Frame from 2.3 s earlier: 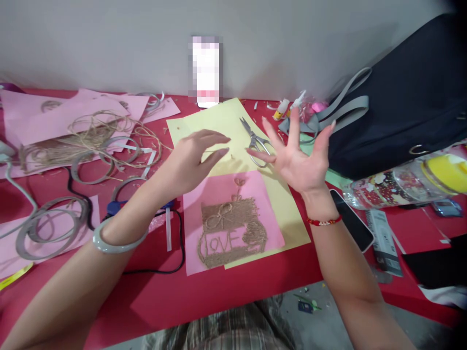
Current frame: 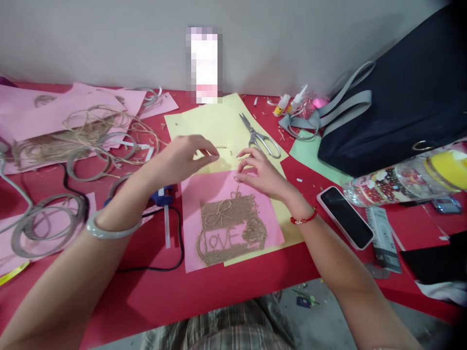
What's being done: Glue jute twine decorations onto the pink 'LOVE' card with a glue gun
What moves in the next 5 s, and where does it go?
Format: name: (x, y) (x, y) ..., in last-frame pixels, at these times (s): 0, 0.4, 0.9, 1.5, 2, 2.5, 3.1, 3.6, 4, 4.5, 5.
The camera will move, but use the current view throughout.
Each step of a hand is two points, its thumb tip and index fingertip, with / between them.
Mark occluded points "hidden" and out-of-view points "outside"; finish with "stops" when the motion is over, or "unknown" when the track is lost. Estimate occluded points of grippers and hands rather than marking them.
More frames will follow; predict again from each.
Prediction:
left hand: (219, 156)/(218, 158) (225, 169)/(226, 169) (230, 182)/(234, 172) (228, 179)/(229, 166) (230, 176)/(230, 181) (230, 172)/(228, 179) (193, 124)/(184, 129) unknown
right hand: (235, 175)/(240, 175) (238, 162)/(238, 174) (245, 153)/(237, 171) (240, 157)/(238, 174) (243, 156)/(239, 171) (234, 179)/(238, 181) (241, 169)/(243, 170) (277, 130)/(260, 122) (282, 133)/(259, 113) (253, 153)/(236, 130) (260, 158)/(253, 114)

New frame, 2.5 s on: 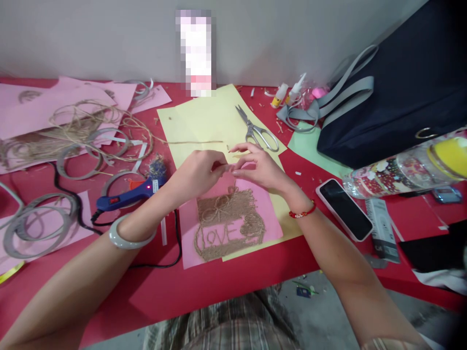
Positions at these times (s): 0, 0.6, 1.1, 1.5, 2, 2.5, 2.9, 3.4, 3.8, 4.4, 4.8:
silver scissors: (254, 129) (254, 129) (254, 129) (254, 129) (254, 129) (254, 129) (254, 129) (251, 130) (256, 122) (239, 142) (233, 140)
long jute twine strand: (187, 142) (187, 142) (187, 142) (187, 142) (187, 142) (187, 142) (187, 142) (187, 142) (191, 124) (182, 101) (200, 123)
left hand: (226, 167)/(224, 174) (184, 116)/(175, 122) unknown
right hand: (231, 174)/(234, 175) (236, 163)/(239, 164) (274, 121)/(256, 113) (278, 123)/(254, 102) (247, 145)/(229, 121) (254, 150)/(247, 104) (261, 136)/(260, 110) (257, 145)/(258, 135) (249, 133)/(265, 130) (250, 141)/(242, 165) (231, 146)/(235, 165)

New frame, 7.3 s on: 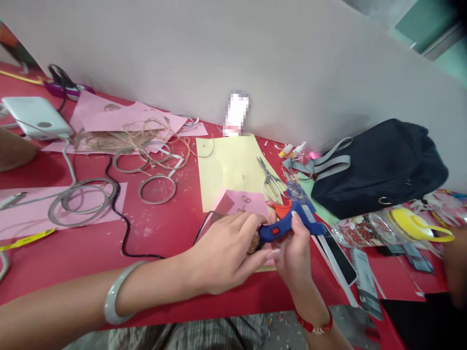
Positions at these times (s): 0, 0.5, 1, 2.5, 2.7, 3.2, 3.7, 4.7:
blue hot glue gun: (293, 221) (316, 236) (262, 193) (248, 198) (248, 197) (250, 197) stops
pink LOVE card: (239, 209) (240, 232) (235, 222) stops
left hand: (273, 248)/(267, 226) (211, 237)/(217, 208) (218, 232)/(225, 207) (224, 246)/(220, 213) (225, 244)/(219, 213) (226, 242)/(220, 211) (225, 241)/(220, 212) (224, 239)/(219, 212)
right hand: (288, 211)/(274, 206) (319, 222)/(296, 232) (256, 187)/(253, 208) (239, 197)/(243, 214) (240, 196)/(243, 214) (242, 196)/(244, 215) (243, 198)/(246, 215) (242, 201)/(247, 215)

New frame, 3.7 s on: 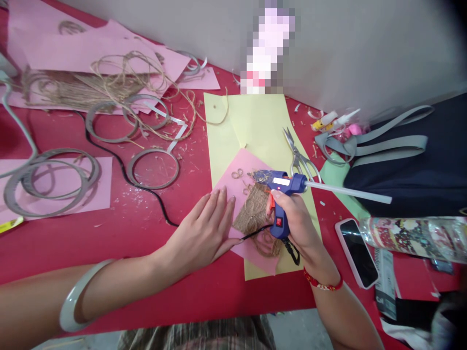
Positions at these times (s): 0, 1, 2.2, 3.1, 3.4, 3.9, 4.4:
blue hot glue gun: (280, 190) (279, 193) (323, 194) (182, 119) (191, 141) (190, 156) (190, 156)
short jute twine piece: hidden hidden hidden hidden hidden (321, 138) (287, 171)
left hand: (239, 236)/(233, 200) (239, 235)/(233, 200) (238, 236)/(237, 199) (173, 144)/(164, 149) (173, 155)/(168, 149) (190, 169)/(190, 133) (250, 264)/(262, 219)
right hand: (268, 190)/(270, 211) (267, 194)/(271, 212) (315, 193)/(286, 199) (302, 146)/(299, 148) (313, 143)/(314, 141) (322, 142)/(323, 133) (287, 167)/(285, 166)

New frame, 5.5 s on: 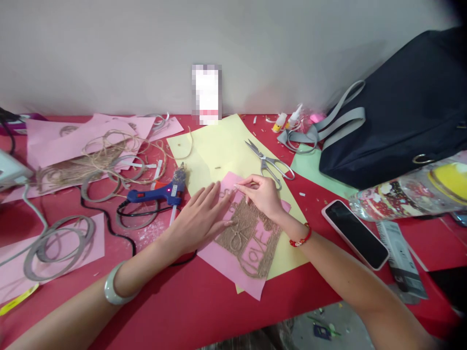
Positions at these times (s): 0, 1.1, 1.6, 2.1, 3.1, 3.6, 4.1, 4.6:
left hand: (232, 225)/(234, 194) (232, 191)/(230, 192) (238, 193)/(236, 195) (205, 176)/(209, 167) (235, 215)/(237, 197) (231, 213)/(234, 196) (232, 192)/(223, 187) (231, 191)/(220, 191)
right hand: (233, 185)/(238, 188) (234, 181)/(238, 182) (238, 177)/(244, 178) (237, 181)/(241, 181) (232, 183)/(238, 183) (233, 185)/(239, 186) (232, 184)/(237, 185) (233, 189)/(238, 192)

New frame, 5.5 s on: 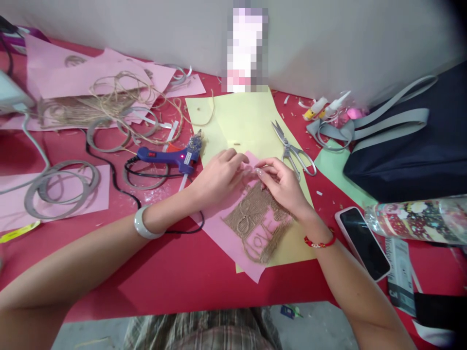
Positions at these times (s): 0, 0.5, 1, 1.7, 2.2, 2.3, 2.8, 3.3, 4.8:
left hand: (249, 171)/(245, 169) (254, 181)/(254, 176) (250, 179)/(246, 179) (245, 175)/(244, 175) (246, 177)/(244, 171) (244, 177)/(243, 169) (240, 174)/(242, 168) (243, 178)/(243, 169) (240, 187)/(227, 183)
right hand: (256, 171)/(256, 170) (260, 167)/(258, 169) (257, 171)/(255, 168) (250, 176)/(252, 178) stops

